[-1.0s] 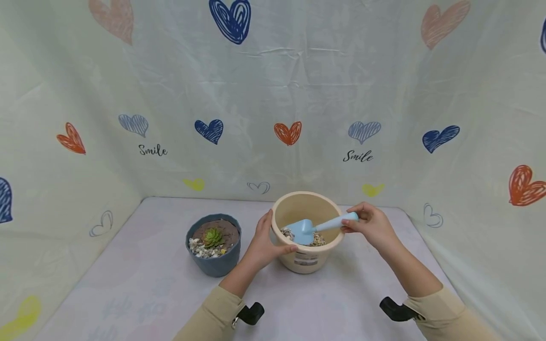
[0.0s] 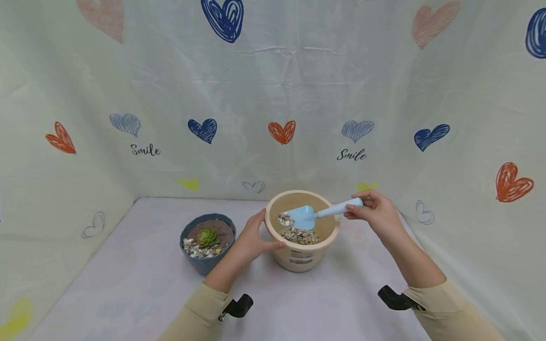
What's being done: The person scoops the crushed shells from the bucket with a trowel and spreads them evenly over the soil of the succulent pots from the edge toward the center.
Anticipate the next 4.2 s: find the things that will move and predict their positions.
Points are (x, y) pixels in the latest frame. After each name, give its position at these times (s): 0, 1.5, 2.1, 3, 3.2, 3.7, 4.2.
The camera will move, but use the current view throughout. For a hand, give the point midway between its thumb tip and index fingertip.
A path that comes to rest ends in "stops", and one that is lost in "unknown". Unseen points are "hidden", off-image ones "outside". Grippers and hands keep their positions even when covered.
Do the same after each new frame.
light blue trowel: (317, 215) (240, 218) (224, 220) (213, 218) (212, 217) (209, 217) (207, 217)
left hand: (272, 226) (189, 240) (190, 242) (191, 241) (191, 241) stops
right hand: (349, 203) (266, 202) (244, 204) (223, 199) (220, 199) (214, 200) (211, 199)

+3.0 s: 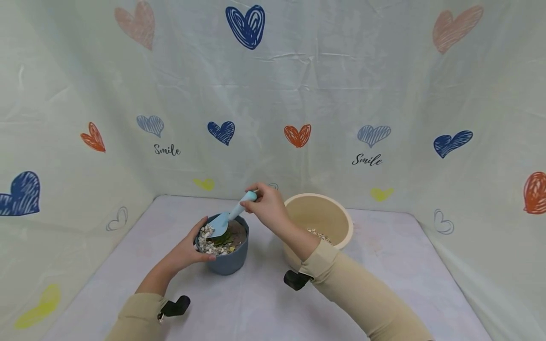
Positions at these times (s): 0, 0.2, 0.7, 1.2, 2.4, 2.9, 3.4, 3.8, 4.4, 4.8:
light blue trowel: (229, 216) (228, 215) (225, 215) (223, 215) (221, 215) (223, 215) (235, 212) (263, 202) (316, 207) (333, 218)
right hand: (239, 198) (236, 198) (231, 199) (228, 198) (223, 200) (227, 204) (248, 201) (283, 193) (348, 200) (362, 212)

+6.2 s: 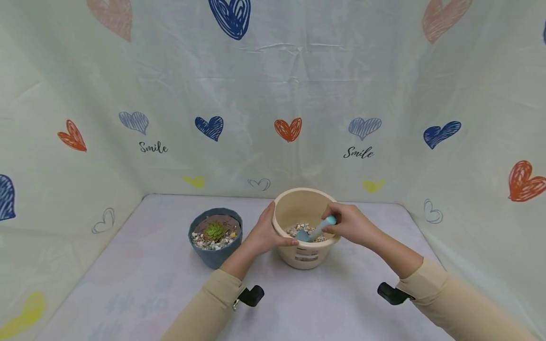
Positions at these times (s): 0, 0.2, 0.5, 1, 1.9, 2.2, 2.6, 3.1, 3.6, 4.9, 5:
light blue trowel: (314, 232) (314, 231) (312, 230) (312, 226) (321, 226) (323, 222) (321, 216) (303, 205) (275, 210) (230, 214) (230, 214)
left hand: (289, 222) (289, 221) (287, 221) (285, 221) (286, 221) (284, 221) (277, 220) (253, 214) (214, 211) (197, 231) (198, 230)
right hand: (322, 228) (323, 226) (326, 221) (336, 214) (351, 213) (355, 208) (353, 202) (335, 191) (303, 194) (252, 201) (250, 202)

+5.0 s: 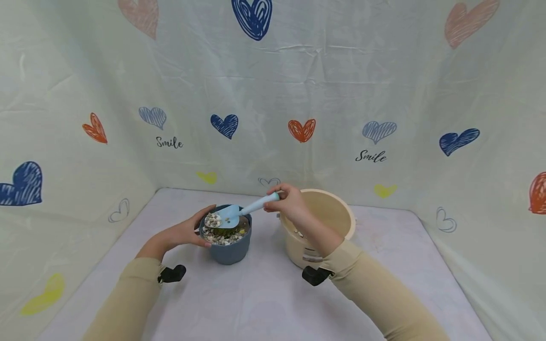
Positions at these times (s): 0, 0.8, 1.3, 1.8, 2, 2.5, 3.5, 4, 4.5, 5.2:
light blue trowel: (241, 211) (237, 212) (234, 211) (233, 210) (232, 209) (230, 208) (234, 206) (252, 204) (289, 202) (333, 214)
left hand: (209, 226) (212, 226) (212, 227) (214, 229) (214, 230) (215, 231) (218, 232) (219, 232) (242, 217) (299, 218)
right hand: (262, 200) (253, 197) (245, 193) (238, 189) (236, 188) (232, 188) (237, 188) (263, 186) (312, 193) (355, 212)

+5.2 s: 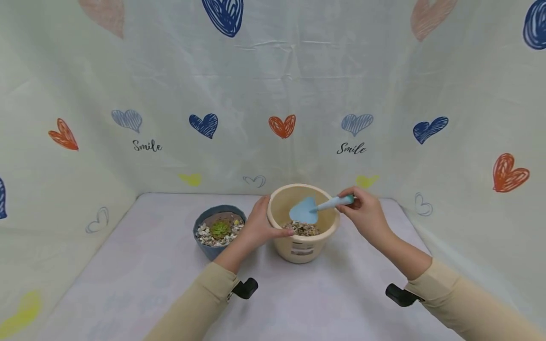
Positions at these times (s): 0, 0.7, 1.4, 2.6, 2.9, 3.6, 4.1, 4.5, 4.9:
light blue trowel: (317, 207) (311, 222) (309, 224) (305, 221) (307, 219) (310, 215) (314, 210) (307, 205) (288, 201)
left hand: (283, 214) (280, 215) (279, 215) (279, 215) (279, 215) (279, 216) (275, 215) (264, 211) (236, 208)
right hand: (337, 204) (323, 218) (320, 216) (324, 209) (329, 208) (338, 207) (342, 201) (337, 195) (316, 190)

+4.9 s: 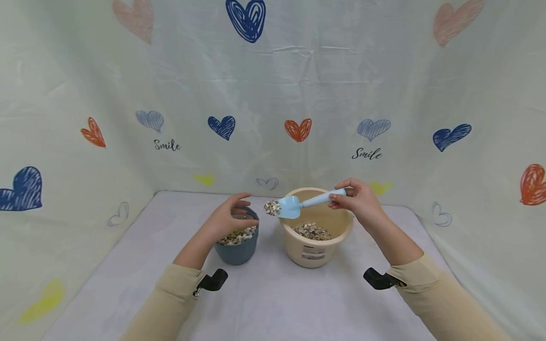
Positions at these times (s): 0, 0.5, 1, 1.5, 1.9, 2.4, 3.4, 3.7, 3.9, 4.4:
light blue trowel: (302, 204) (277, 204) (253, 210) (245, 210) (242, 209) (239, 209) (240, 206) (242, 206) (244, 206) (251, 207)
left hand: (250, 209) (221, 208) (207, 215) (214, 226) (217, 226) (217, 227) (219, 230) stops
right hand: (330, 194) (301, 192) (273, 195) (260, 194) (254, 193) (249, 191) (248, 189) (249, 189) (251, 189) (261, 190)

